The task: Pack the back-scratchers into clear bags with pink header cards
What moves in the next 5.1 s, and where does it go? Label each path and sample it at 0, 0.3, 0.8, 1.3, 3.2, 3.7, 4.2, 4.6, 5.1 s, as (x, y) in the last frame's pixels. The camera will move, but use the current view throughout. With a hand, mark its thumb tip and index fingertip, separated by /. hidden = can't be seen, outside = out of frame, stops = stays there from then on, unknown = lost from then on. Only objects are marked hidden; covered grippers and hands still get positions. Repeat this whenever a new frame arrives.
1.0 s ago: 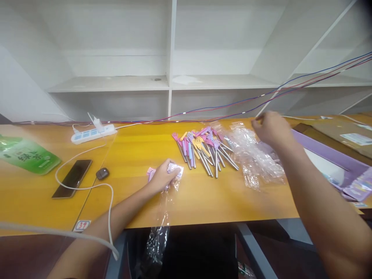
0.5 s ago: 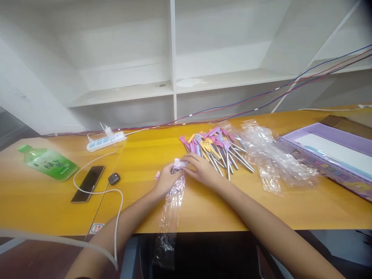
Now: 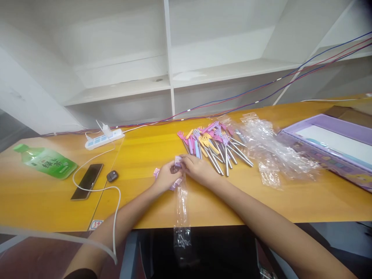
clear plastic bag: (182, 205) (172, 210) (163, 208) (163, 209) (286, 146) (276, 135) stops
left hand: (184, 171)/(184, 166) (182, 168)/(182, 162) (175, 170)/(184, 154) (177, 170)/(182, 150) (166, 162)/(164, 159) (166, 162)/(167, 162) (183, 168)/(185, 166) (177, 160)/(176, 167) (174, 158)/(174, 166)
right hand: (182, 164)/(180, 163) (184, 163)/(184, 164) (189, 157)/(183, 158) (189, 151)/(189, 155) (274, 128)/(274, 127) (219, 144)/(224, 144) unknown

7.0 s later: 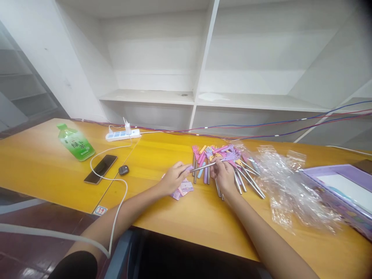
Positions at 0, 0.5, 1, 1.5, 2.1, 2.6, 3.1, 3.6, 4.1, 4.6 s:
purple telescopic back-scratcher: (208, 165) (204, 164) (206, 165) (205, 168) (201, 171) (200, 176) (203, 170) (194, 177) (210, 185) (217, 191)
left hand: (190, 170)/(194, 166) (187, 170)/(191, 168) (187, 174)/(192, 171) (180, 164)/(183, 166) (176, 167)/(179, 171) (179, 174)/(182, 179) (193, 177)/(191, 174) (190, 180)/(186, 179) (135, 177)/(134, 179) (134, 181)/(129, 181)
right hand: (217, 159)/(213, 162) (219, 159)/(218, 164) (218, 158)/(212, 163) (227, 152)/(226, 160) (219, 155)/(220, 169) (213, 162)/(213, 173) (218, 153)/(219, 166) (197, 174)/(200, 177) (291, 189)/(292, 197) (296, 198)/(298, 202)

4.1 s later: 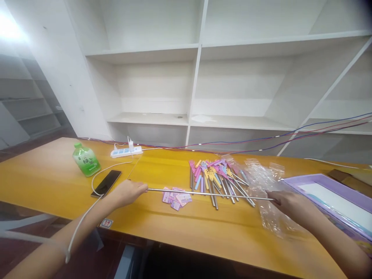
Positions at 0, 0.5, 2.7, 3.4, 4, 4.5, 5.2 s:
purple telescopic back-scratcher: (206, 195) (212, 199) (212, 200) (211, 192) (192, 192) (194, 194) (205, 199)
left hand: (141, 189)/(140, 191) (141, 192)/(135, 193) (140, 183)/(137, 187) (143, 182)/(142, 185) (176, 197)/(177, 197) (178, 196)/(179, 194) (134, 187)/(135, 191)
right hand: (274, 196)/(276, 204) (280, 204)/(283, 208) unknown

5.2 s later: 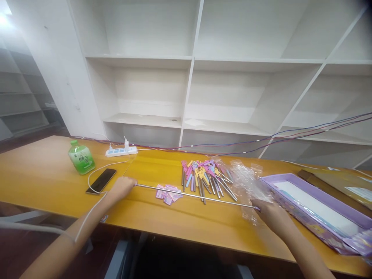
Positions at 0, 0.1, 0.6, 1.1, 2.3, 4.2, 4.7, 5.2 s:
clear plastic bag: (256, 181) (256, 181) (256, 181) (256, 181) hidden hidden (184, 172) (184, 190)
purple telescopic back-scratcher: (195, 196) (197, 201) (203, 199) (187, 185) (183, 180) (178, 169) (179, 172) (185, 173)
left hand: (129, 186)/(130, 190) (131, 187)/(132, 191) (138, 184)/(136, 187) (170, 186)/(169, 187) (178, 182)/(176, 186) (177, 179)/(179, 182) (179, 177)/(179, 181) unknown
right hand: (259, 209)/(261, 216) (257, 210)/(259, 217) (261, 209)/(269, 216) unknown

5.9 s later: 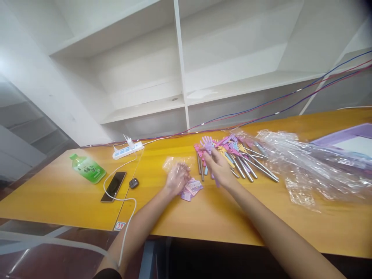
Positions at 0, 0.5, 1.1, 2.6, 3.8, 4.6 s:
clear plastic bag: (176, 170) (177, 183) (178, 190) (189, 184) (161, 167) (159, 156)
purple telescopic back-scratcher: (212, 160) (206, 172) (211, 167) (202, 172) (182, 162) (170, 161)
left hand: (180, 161)/(185, 166) (189, 166)/(192, 170) (192, 171)/(187, 159) (189, 165)/(190, 164) (181, 163)/(176, 160) (181, 164)/(174, 154)
right hand: (205, 153)/(201, 150) (191, 166)/(194, 166) (198, 158)/(202, 162) (195, 168)/(198, 152) (192, 170)/(192, 173) (191, 172)/(185, 170)

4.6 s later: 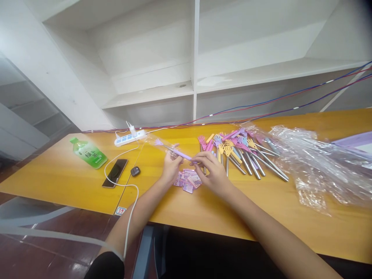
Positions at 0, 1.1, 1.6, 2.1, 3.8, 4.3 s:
clear plastic bag: (162, 146) (174, 144) (187, 137) (182, 136) hidden hidden
purple telescopic back-scratcher: (174, 151) (177, 147) (189, 142) (184, 141) hidden hidden
left hand: (186, 156)/(178, 144) (189, 155)/(191, 153) (195, 161)/(198, 161) (198, 165)/(197, 159) (211, 188)/(220, 188) (208, 184)/(216, 186)

